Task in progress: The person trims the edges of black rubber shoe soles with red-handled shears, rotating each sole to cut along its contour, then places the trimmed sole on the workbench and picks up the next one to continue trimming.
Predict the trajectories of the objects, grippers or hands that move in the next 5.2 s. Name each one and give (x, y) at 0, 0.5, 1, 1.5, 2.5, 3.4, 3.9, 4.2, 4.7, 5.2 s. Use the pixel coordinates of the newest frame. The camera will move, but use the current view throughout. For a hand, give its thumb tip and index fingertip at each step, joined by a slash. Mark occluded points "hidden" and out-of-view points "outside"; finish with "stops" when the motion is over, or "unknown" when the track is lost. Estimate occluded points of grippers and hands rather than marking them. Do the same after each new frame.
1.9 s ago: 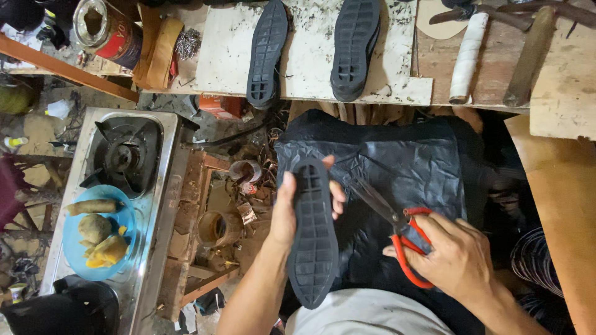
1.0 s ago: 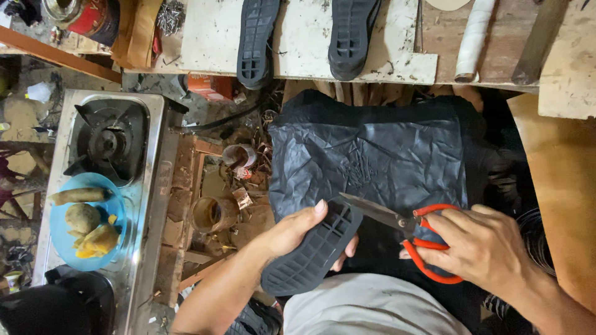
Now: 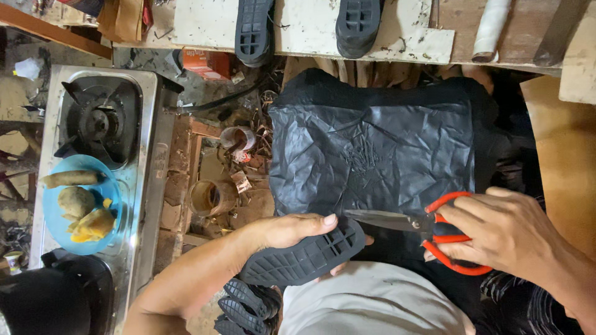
red-handled shears: (422, 224) (427, 201) (400, 197) (397, 193) (401, 197) (390, 219) (400, 210) (393, 211) (386, 209) (387, 216)
black rubber shoe sole: (303, 255) (327, 207) outside outside outside stops
black rubber shoe sole: (255, 20) (255, 20) (255, 20) (255, 20) (320, 129) (324, 152) (353, 163) (339, 165) (342, 173) (340, 175)
left hand: (334, 218)/(368, 246) (319, 204)/(340, 165) outside (379, 26)/outside (325, 138)/(333, 121) (335, 170)/(328, 141) (351, 178)/(351, 153) (325, 162)/(318, 133) (335, 180)/(331, 153) (332, 180)/(328, 158)
right hand: (436, 251)/(445, 217) (428, 229)/(446, 203) (395, 214)/(414, 202) (393, 213)/(411, 202) (400, 214)/(418, 196) (380, 244)/(390, 224) (382, 226)/(395, 220) (381, 230)/(395, 210) (371, 236)/(394, 206) (374, 243)/(394, 221)

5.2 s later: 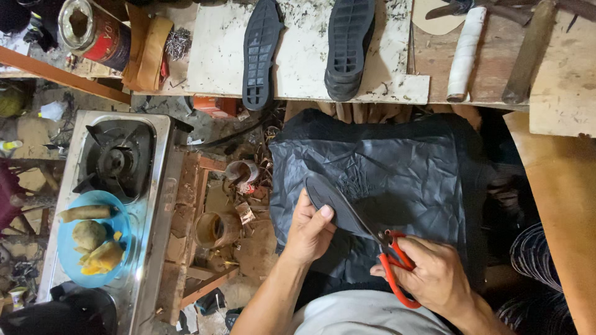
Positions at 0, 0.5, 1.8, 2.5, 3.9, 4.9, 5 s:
red-handled shears: (385, 244) (382, 238) (390, 229) (412, 251) (417, 246) (390, 247) (390, 249)
black rubber shoe sole: (335, 205) (339, 210) (338, 218) (334, 229) (345, 248) (315, 200) (316, 200)
left hand: (329, 209)/(325, 188) (333, 214)/(332, 192) (332, 218)/(339, 198) (330, 229)/(340, 212) (346, 259)/(364, 201) (311, 208)/(315, 194) (314, 210)/(317, 195)
right hand: (373, 271)/(392, 249) (369, 269)/(389, 237) (383, 265)/(400, 223) (403, 288)/(420, 247) (406, 284)/(418, 259) (382, 285)/(398, 241) (380, 287)/(397, 241)

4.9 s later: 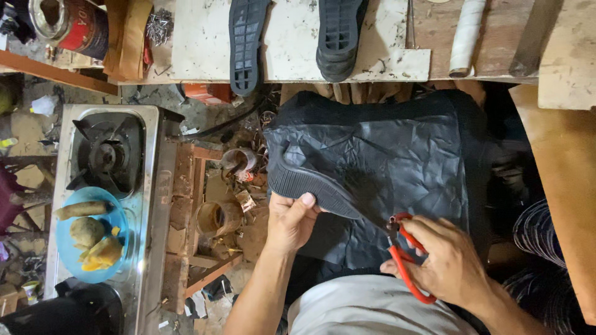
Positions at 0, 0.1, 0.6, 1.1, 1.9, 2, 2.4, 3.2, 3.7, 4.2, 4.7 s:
red-handled shears: (391, 233) (391, 235) (392, 239) (396, 245) (393, 243) (391, 243) (392, 252) (388, 253) (391, 250) (385, 241) (377, 230)
black rubber shoe sole: (312, 188) (313, 188) (312, 194) (311, 198) (311, 192) (312, 194) (316, 199) (333, 212) (340, 218) (333, 203) (340, 207)
left hand: (309, 196)/(312, 182) (312, 198)/(315, 182) (316, 209)/(310, 184) (305, 211)/(311, 185) (319, 207)/(308, 174) (320, 207)/(311, 176) (325, 213)/(318, 185) (338, 222)/(337, 196) (344, 221)/(342, 195) (305, 191)/(312, 169) (325, 208)/(330, 182)
right hand: (384, 271)/(399, 226) (381, 273)/(398, 226) (386, 277)/(398, 232) (385, 277)/(404, 248) (387, 279)/(396, 229) (381, 277)/(394, 230) (388, 284)/(398, 249) (385, 286)/(398, 260) (390, 276)/(386, 270) (375, 267)/(392, 247) (364, 261)/(381, 233)

